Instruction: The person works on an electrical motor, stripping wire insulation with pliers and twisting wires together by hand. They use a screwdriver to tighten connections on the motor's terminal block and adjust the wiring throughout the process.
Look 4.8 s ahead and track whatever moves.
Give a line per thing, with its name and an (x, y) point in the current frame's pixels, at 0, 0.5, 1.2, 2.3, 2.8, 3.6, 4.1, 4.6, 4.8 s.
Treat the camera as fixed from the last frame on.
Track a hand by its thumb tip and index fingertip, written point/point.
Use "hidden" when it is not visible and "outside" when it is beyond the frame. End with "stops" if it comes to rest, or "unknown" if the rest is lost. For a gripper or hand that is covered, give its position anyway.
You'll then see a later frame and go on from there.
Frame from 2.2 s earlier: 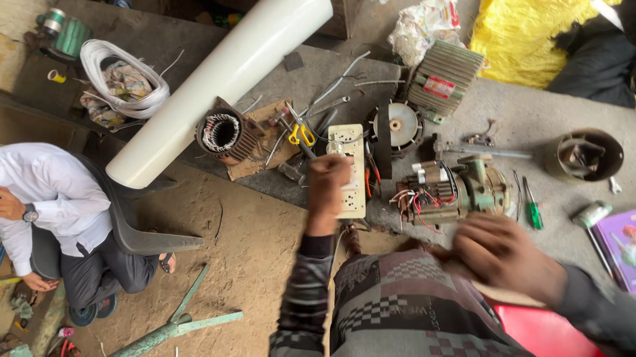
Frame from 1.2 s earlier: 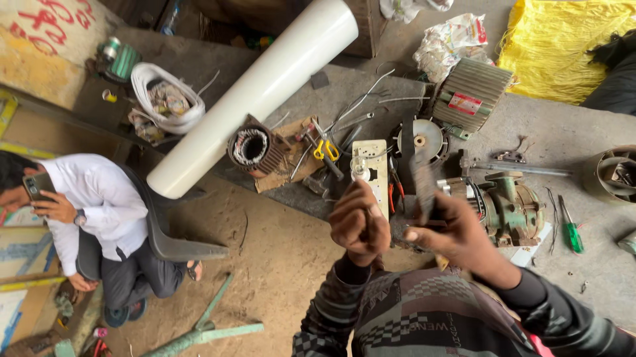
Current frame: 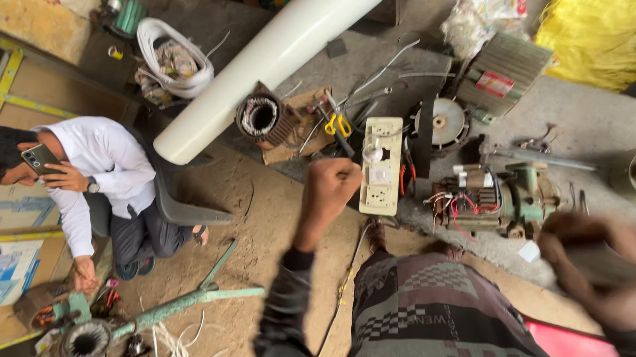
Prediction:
hacksaw blade with yellow end: (596, 263) (477, 159) (485, 156) (521, 218) (435, 192) (500, 204) (431, 199) (420, 174) (429, 182)
left hand: (358, 166)/(340, 188) (396, 194)/(387, 193) (378, 179)/(371, 176) (370, 124)/(357, 142) (396, 148)/(376, 171) (384, 157)/(361, 171) (403, 166)/(381, 191) (347, 165)/(348, 194) (351, 151)/(354, 181)
right hand: (520, 231)/(527, 220) (434, 203)/(419, 193) (429, 204)/(414, 190) (432, 240)/(447, 227) (419, 210)/(447, 204) (435, 246)/(448, 241) (414, 215)/(443, 206) (409, 192)/(409, 187) (426, 190)/(426, 196)

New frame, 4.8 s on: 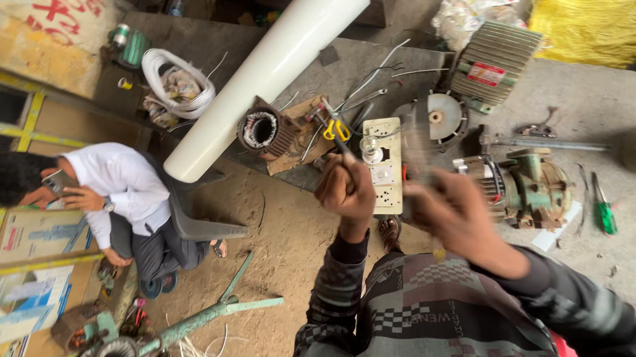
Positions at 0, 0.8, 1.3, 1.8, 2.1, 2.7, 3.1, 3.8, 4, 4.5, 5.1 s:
hacksaw blade with yellow end: (420, 178) (409, 181) (430, 201) (507, 214) (440, 211) (455, 216) (410, 208) (407, 204) (495, 188) (427, 225) (421, 206)
short thin copper wire: (383, 184) hidden hidden hidden (397, 217) (375, 222) hidden hidden hidden (397, 200) (399, 202)
left hand: (343, 155)/(349, 184) (369, 160)/(368, 167) (375, 168)/(371, 179) (376, 181)/(368, 199) (388, 197)/(385, 209) (350, 189)/(351, 216) (372, 189)/(381, 198) (365, 189)/(375, 202) (345, 184)/(349, 207) (392, 191)/(374, 211) (386, 185)/(367, 209)
right hand: (418, 186)/(420, 192) (388, 193)/(384, 163) (401, 214)/(397, 187) (454, 226)/(445, 184) (422, 236)/(408, 215) (446, 238)/(430, 207) (402, 224)/(399, 201) (401, 216)/(397, 197) (499, 173)/(479, 171) (414, 225)/(421, 203) (406, 220)/(421, 202)

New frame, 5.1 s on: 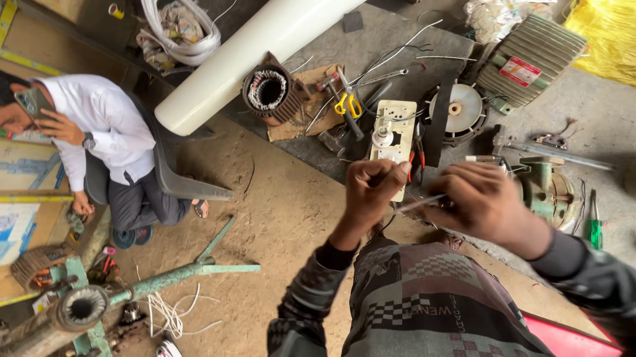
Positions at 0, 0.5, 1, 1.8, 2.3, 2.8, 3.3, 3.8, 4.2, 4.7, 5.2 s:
hacksaw blade with yellow end: (437, 198) (465, 182) (475, 185) (493, 164) (476, 184) (483, 232) (627, 237) (621, 236) (614, 235) stops
short thin copper wire: (413, 190) (416, 192) hidden hidden hidden hidden hidden hidden (469, 229) (491, 268) hidden
left hand: (402, 170)/(377, 192) (374, 162)/(368, 191) (354, 165)/(356, 190) (403, 169)/(378, 196) (385, 154)/(376, 185) (374, 165)/(380, 165) (332, 196)/(336, 216) (346, 189)/(354, 199) (466, 267)/(457, 228) (474, 302)/(455, 266) (374, 229)/(384, 223)
right hand: (419, 210)/(438, 194) (438, 201)/(456, 198) (452, 191)/(460, 192) (425, 210)/(450, 194) (425, 216)/(413, 186) (476, 234)/(471, 191) (605, 212)/(626, 211) (602, 195)/(617, 199) (470, 235)/(503, 224) (462, 275)/(482, 254) (463, 269)/(476, 244)

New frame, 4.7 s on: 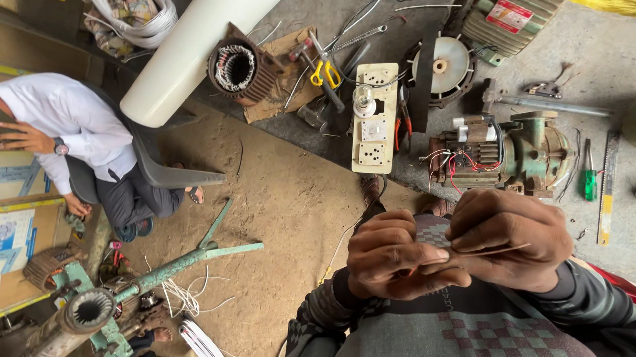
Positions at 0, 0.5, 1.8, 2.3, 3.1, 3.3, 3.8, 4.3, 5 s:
red-handled pliers: (402, 121) (402, 121) (427, 129) (487, 162) (416, 177) (417, 175) (415, 175) (344, 104) (396, 89)
short thin copper wire: (475, 253) hidden (381, 144) (402, 136) (410, 148) (408, 145) (411, 143) hidden hidden
left hand: (459, 287)/(438, 253) (357, 215)/(367, 208) (366, 130)/(378, 141) (375, 159)/(377, 146) (389, 174)/(382, 158) (390, 174)/(385, 159) (396, 181)/(388, 158) (290, 61)/(328, 82) (295, 38)/(292, 23)
right hand: (445, 263)/(465, 238) (450, 248)/(462, 222) (435, 155)/(433, 158) (465, 217)/(464, 175) (416, 218)/(408, 203) (416, 213)/(412, 201) (413, 212)/(414, 204) (350, 121)/(353, 114) (380, 99)/(386, 96)

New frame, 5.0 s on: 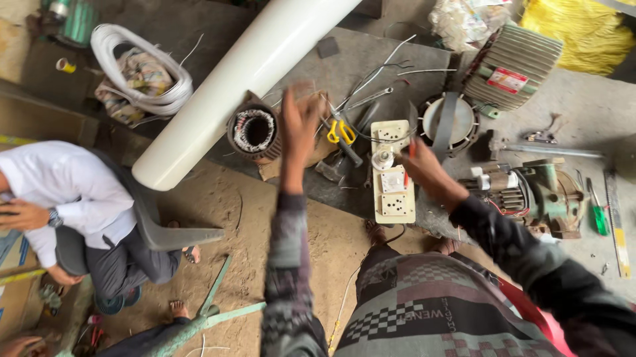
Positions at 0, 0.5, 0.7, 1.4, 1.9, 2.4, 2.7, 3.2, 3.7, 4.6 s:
red-handled pliers: (411, 144) (432, 172) (429, 188) stops
short thin copper wire: hidden hidden hidden (498, 252) (480, 243) (478, 236) (480, 233) (477, 233) (482, 220) (485, 212)
red and white motor lead wires: (509, 208) (509, 208) (509, 208) (509, 208) (509, 208) (509, 208) (509, 208) (509, 208) (485, 206) (493, 205)
left hand: (322, 105)/(318, 93) (385, 223)/(385, 217) (403, 236)/(401, 231) (487, 264)/(488, 240) (476, 242)/(479, 235) (472, 237)/(477, 232) (473, 234)/(478, 231) (470, 232)/(474, 231) (474, 224)/(470, 224) (479, 217)/(480, 213)
right hand: (397, 154)/(401, 150) (405, 172)/(411, 175) (407, 221)/(401, 221) (510, 265)/(504, 255) (483, 251)/(476, 250) (485, 241)/(478, 244) (486, 239)/(482, 242) (483, 238)/(483, 238) (495, 226)/(496, 218) (493, 216)/(493, 208)

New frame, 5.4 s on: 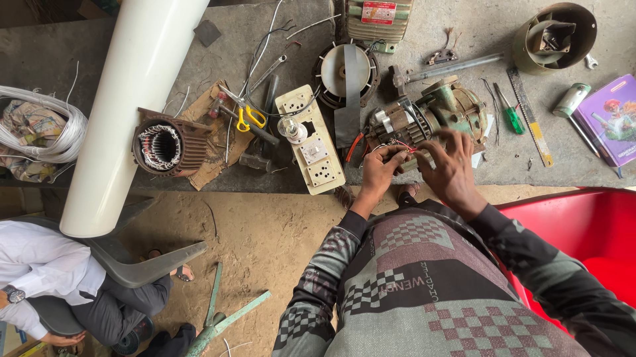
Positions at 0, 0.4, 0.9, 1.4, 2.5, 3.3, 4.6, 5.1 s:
red and white motor lead wires: (396, 146) (398, 146) (399, 145) (400, 146) (402, 148) (403, 149) (408, 151) (408, 151)
left hand: (404, 153)/(408, 150) (402, 152)/(405, 148) (401, 149)/(405, 142) (401, 146)/(405, 141) (402, 149)/(404, 143) (407, 150)/(409, 145) (421, 153)/(418, 146) (416, 152)/(417, 143)
right hand: (413, 162)/(418, 148) (407, 160)/(410, 155) (415, 154)/(411, 142) (412, 152)/(410, 133) (413, 152)/(409, 140) (413, 154)/(416, 153) (445, 147)/(421, 145) (423, 150)/(424, 144)

